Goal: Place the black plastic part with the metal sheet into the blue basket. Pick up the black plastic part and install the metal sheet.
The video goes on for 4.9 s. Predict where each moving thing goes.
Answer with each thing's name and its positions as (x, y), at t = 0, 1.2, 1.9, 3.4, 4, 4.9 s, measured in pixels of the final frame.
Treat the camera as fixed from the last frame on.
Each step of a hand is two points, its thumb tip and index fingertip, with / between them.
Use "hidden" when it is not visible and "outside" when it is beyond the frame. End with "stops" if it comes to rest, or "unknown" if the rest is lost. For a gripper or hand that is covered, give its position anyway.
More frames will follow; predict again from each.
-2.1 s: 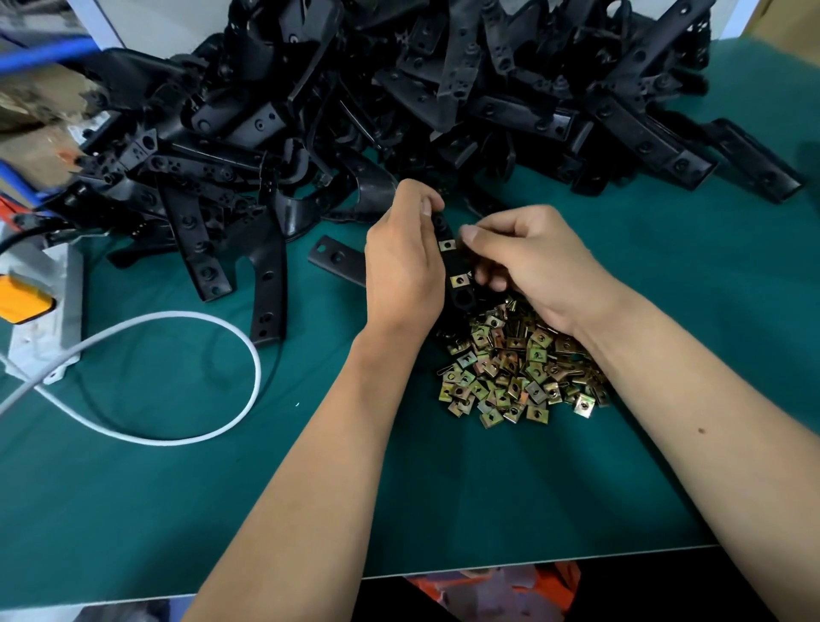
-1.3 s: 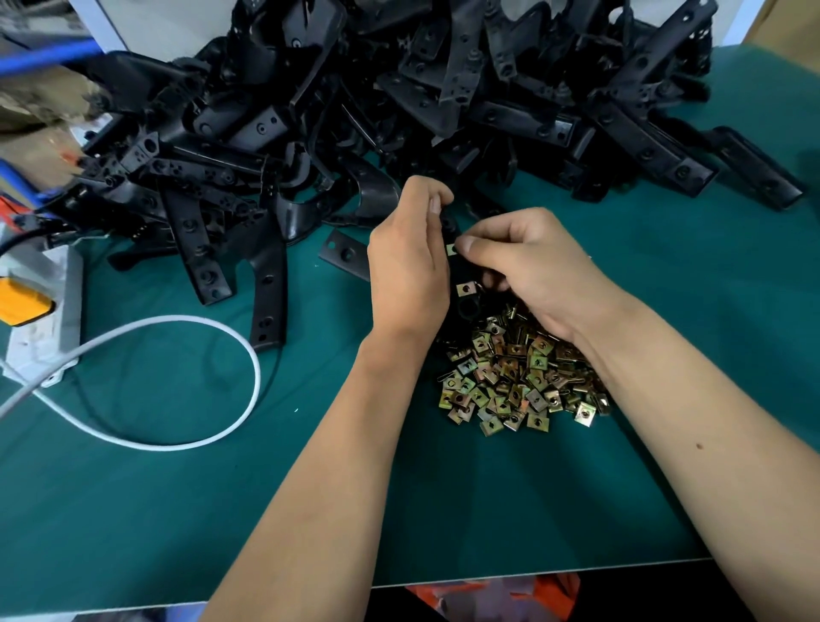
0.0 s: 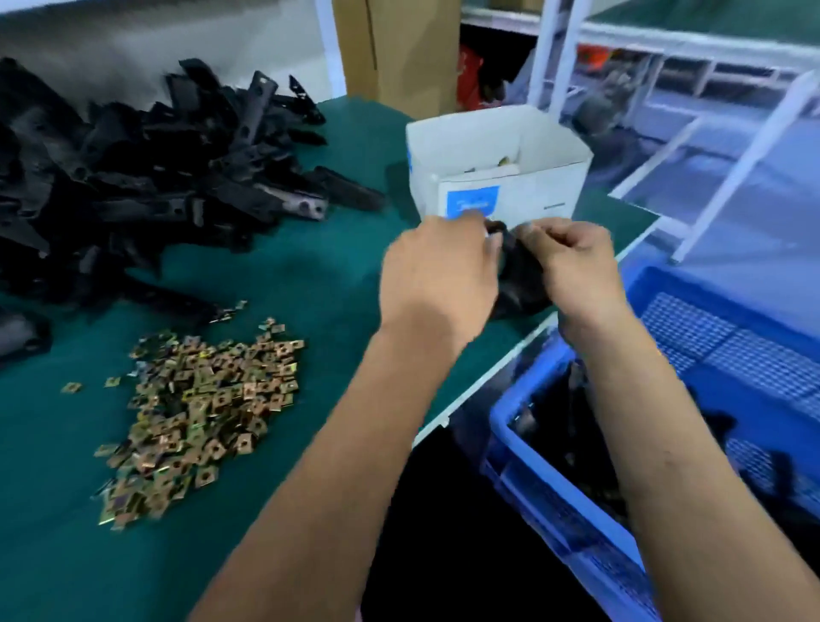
black plastic bracket: hidden hidden hidden (1, 364) (27, 349) (25, 350)
left hand: (496, 230)/(470, 243) (470, 208)/(477, 208) outside (104, 341)/outside (135, 361)/(41, 301) (141, 362)/(29, 294)
right hand: (518, 233)/(514, 260) (487, 251)/(496, 266) outside (133, 330)/(112, 321) (137, 330)/(119, 321) (137, 333)/(123, 329)

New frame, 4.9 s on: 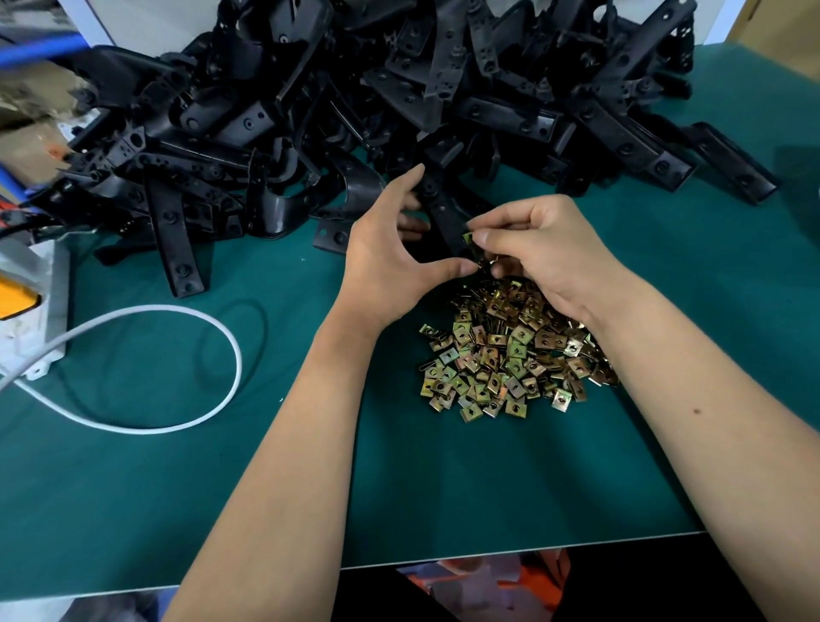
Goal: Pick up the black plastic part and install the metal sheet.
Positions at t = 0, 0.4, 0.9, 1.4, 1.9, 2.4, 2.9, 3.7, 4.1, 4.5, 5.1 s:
black plastic bracket: (446, 221) (452, 220) (378, 188) (341, 184) (438, 222) (458, 224) (460, 224) (466, 227) stops
brass metal clip: (470, 239) (468, 244) (402, 198) (364, 191) (457, 242) (475, 249) (475, 251) stops
brass metal clip: hidden hidden hidden hidden (478, 220) (498, 202) (479, 213) (485, 207) (484, 210) (480, 213) (475, 215)
left hand: (475, 268)/(418, 169) (483, 271)/(426, 166) (423, 209)/(326, 150) (382, 197)/(289, 171) (471, 264)/(410, 176) (490, 277)/(436, 173) (486, 274)/(437, 170) (491, 285)/(448, 168) (493, 282)/(447, 168) (495, 282)/(446, 169) (499, 282)/(455, 164)
right hand: (476, 239)/(469, 230) (472, 242)/(468, 213) (451, 221)/(447, 184) (432, 288)/(424, 282) (479, 213)/(472, 212) (498, 179)/(497, 208) (489, 215)/(475, 209) (492, 206)/(489, 202) (491, 207)/(488, 204) (487, 211)/(484, 208) (483, 207)/(479, 208)

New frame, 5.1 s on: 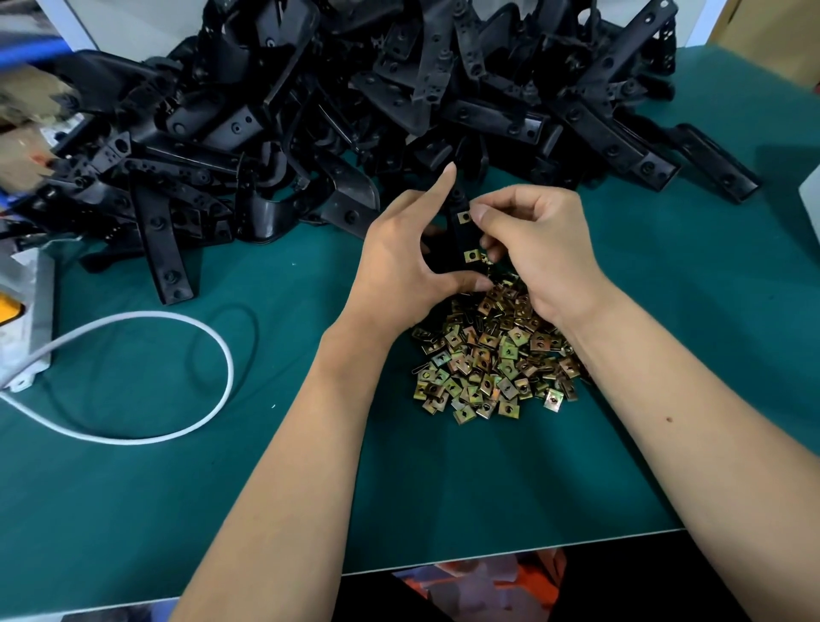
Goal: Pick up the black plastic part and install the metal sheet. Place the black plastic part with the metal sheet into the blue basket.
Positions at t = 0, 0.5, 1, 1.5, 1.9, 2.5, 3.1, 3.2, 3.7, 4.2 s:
black plastic bracket: (460, 235) (456, 237) (471, 225) outside outside hidden hidden hidden hidden hidden
black plastic bracket: (355, 185) (355, 185) (355, 185) (355, 185) (355, 185) (355, 185) (355, 185) (355, 185) (355, 185) (340, 211)
left hand: (490, 283)/(444, 167) (496, 275)/(439, 165) (447, 249)/(452, 161) outside outside outside (545, 213)/(538, 188) (445, 216)/(434, 195) (306, 227)/(296, 222) (321, 221)/(319, 206)
right hand: (473, 209)/(469, 210) (483, 199)/(479, 236) (467, 241)/(469, 229) outside outside outside (602, 267)/(593, 269) (508, 259)/(502, 261) (358, 239)/(315, 186) (366, 235)/(369, 205)

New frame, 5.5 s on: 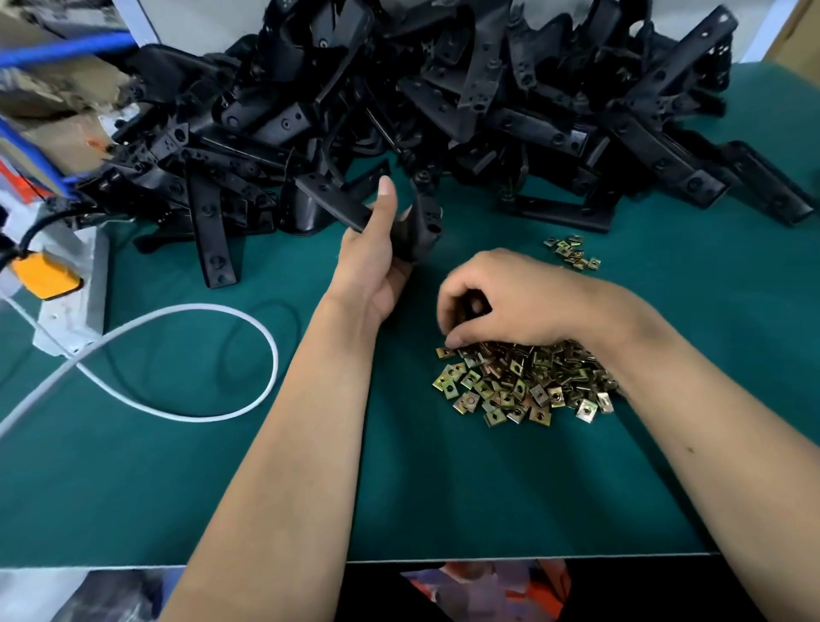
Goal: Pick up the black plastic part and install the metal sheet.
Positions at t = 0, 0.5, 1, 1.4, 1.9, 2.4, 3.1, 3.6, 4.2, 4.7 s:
black plastic bracket: (400, 233) (421, 242) (433, 247) (433, 246) (436, 246) (449, 250) (397, 230) (413, 240) (427, 249) (439, 255)
brass metal clip: hidden hidden (483, 224) (477, 235) (481, 232) (478, 237) (426, 209) (444, 225) (459, 242) (471, 257)
left hand: (396, 188)/(414, 209) (446, 218)/(421, 212) (455, 218)/(437, 217) (454, 218)/(436, 217) (458, 219)/(441, 218) (467, 221)/(448, 221) (423, 201)/(393, 211) (437, 203)/(420, 211) (451, 212)/(438, 216) (466, 223)/(444, 228)
right hand: (439, 345)/(444, 333) (482, 228)/(489, 225) (487, 232)/(485, 215) (487, 226)/(480, 240) (488, 224)/(483, 242) (483, 224)/(487, 248) (456, 323)/(469, 307) (490, 230)/(480, 240) (496, 224)/(496, 216) (494, 226)/(492, 219)

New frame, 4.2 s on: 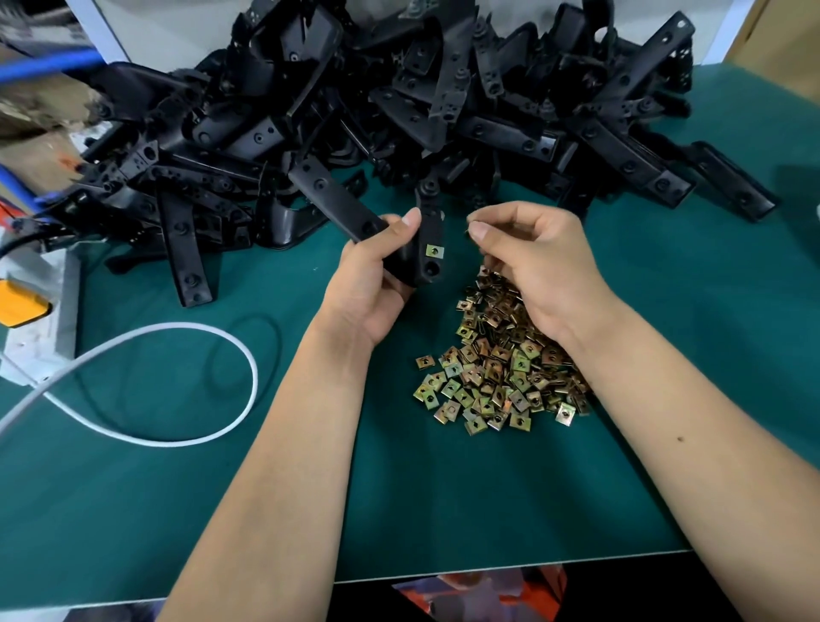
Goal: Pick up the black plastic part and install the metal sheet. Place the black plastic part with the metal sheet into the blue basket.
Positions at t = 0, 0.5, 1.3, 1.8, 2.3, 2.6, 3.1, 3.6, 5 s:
black plastic bracket: (402, 260) (413, 266) (436, 268) (435, 242) (447, 247) (451, 244) (456, 235) (537, 238) (750, 239)
brass metal clip: (434, 251) (446, 266) (468, 269) hidden hidden hidden hidden hidden hidden
left hand: (425, 222)/(412, 227) (439, 233)/(419, 238) (460, 236)/(446, 246) (475, 261)/(452, 237) (480, 272)/(458, 245) (486, 267)/(468, 246) (496, 257)/(484, 237) (565, 273)/(565, 257) (806, 265)/(742, 187)
right hand: (471, 232)/(469, 224) (468, 234)/(466, 227) (474, 231)/(490, 218) (482, 224)/(494, 214) (476, 208)/(500, 208) (480, 216)/(516, 203) (488, 210)/(523, 198) (600, 188)/(604, 204) outside/(813, 232)

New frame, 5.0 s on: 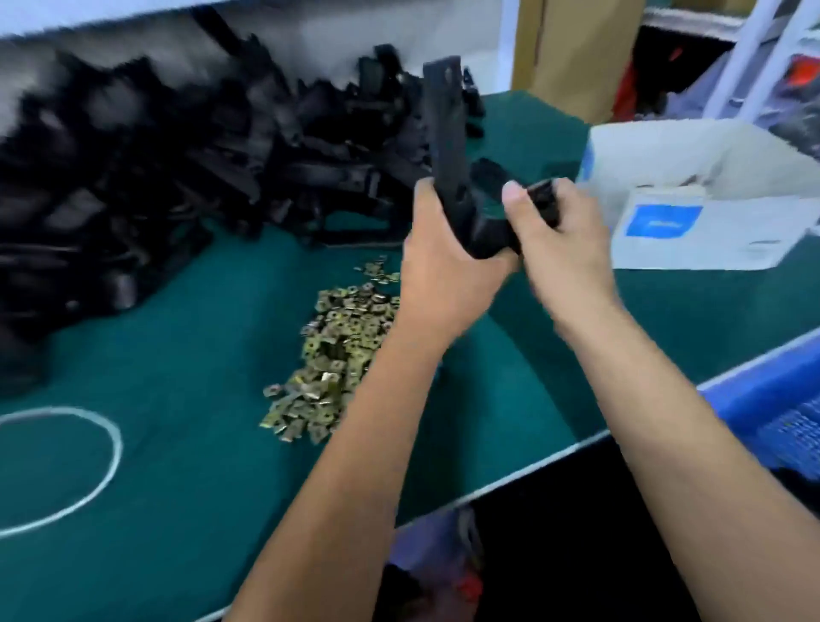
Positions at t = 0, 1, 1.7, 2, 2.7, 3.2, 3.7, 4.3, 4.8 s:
black plastic bracket: (479, 235) (171, 283) (244, 280) (241, 296) (247, 300) (254, 304) (266, 292) (705, 253) outside
brass metal clip: hidden (219, 281) (277, 291) (273, 295) (272, 300) (280, 306) (294, 296) hidden hidden
brass metal clip: hidden hidden (301, 256) (284, 254) (280, 265) (277, 269) hidden hidden hidden
left hand: (510, 247)/(460, 198) (211, 273)/(175, 273) (274, 283)/(247, 253) (259, 275)/(241, 263) (261, 278)/(250, 267) (273, 280)/(252, 271) (281, 274)/(260, 257) (753, 248)/(700, 223) outside
right hand: (513, 186)/(519, 222) (263, 401)/(264, 397) (302, 254)/(297, 244) (294, 261)/(284, 248) (288, 269)/(280, 261) (286, 273)/(293, 256) (287, 256)/(288, 267) (750, 235)/(750, 239) outside

